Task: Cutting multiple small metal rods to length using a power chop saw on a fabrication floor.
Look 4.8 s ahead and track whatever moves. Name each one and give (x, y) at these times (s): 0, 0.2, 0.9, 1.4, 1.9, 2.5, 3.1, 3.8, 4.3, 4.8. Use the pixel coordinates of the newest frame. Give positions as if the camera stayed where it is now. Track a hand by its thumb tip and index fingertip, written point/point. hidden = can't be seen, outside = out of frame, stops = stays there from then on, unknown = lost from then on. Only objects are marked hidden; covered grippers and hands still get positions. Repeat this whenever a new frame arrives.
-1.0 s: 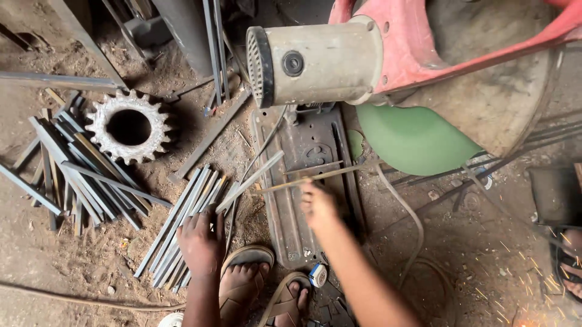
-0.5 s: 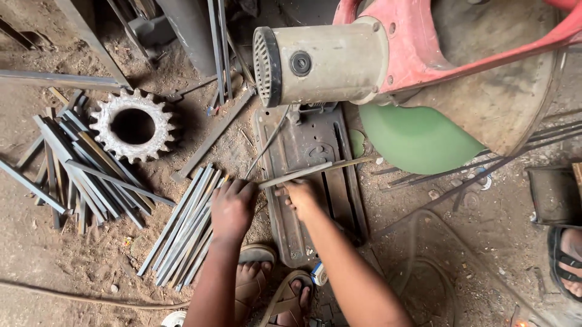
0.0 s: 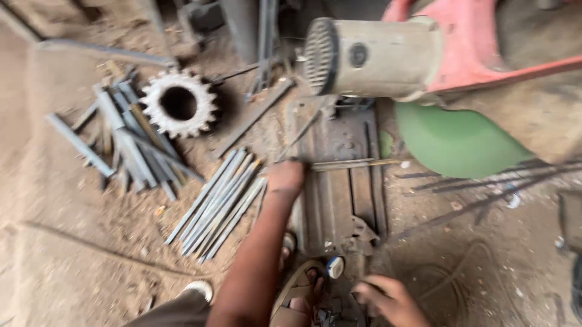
chop saw with red handle: (464, 73) (464, 73) (464, 73) (464, 73) (459, 70) (438, 154) (454, 167) (423, 164) (405, 168) (403, 165)
left hand: (297, 170)/(296, 174) (300, 170)/(300, 174) (299, 172)/(299, 175) (301, 171)/(297, 166) (301, 169)/(299, 153) (308, 167)/(303, 153) (323, 164)/(316, 153) (317, 161)/(313, 144) (314, 168)/(309, 148) (314, 171)/(306, 154)
right hand: (361, 286)/(359, 290) (395, 290)/(392, 290) (394, 284)/(390, 285) (459, 266)/(450, 265) (543, 4)/(550, 20) (477, 222)/(498, 159) (448, 245)/(490, 204) (434, 246)/(471, 210) (429, 246)/(464, 211) (426, 243)/(459, 209)

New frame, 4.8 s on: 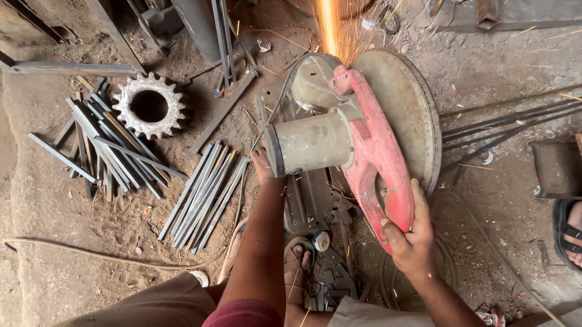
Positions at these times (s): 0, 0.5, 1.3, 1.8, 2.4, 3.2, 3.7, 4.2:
chop saw with red handle: (368, 141) (368, 144) (371, 97) (381, 83) (388, 83) (394, 78) hidden hidden
bunch of cut metal rods: (206, 196) (206, 196) (206, 196) (189, 203) (195, 206) (196, 206) (200, 203) (199, 201)
left hand: (283, 159)/(273, 143) (289, 161)/(275, 142) (264, 182)/(260, 177) (180, 223)/(175, 223) (220, 221)/(169, 205) (218, 218)/(184, 208) (216, 218)/(187, 209) (205, 207)/(185, 203)
right hand: (387, 220)/(414, 183) (385, 221)/(411, 184) (420, 142)/(431, 80) (436, 92)/(440, 19) (446, 92)/(432, 45) (456, 86)/(440, 40) unknown

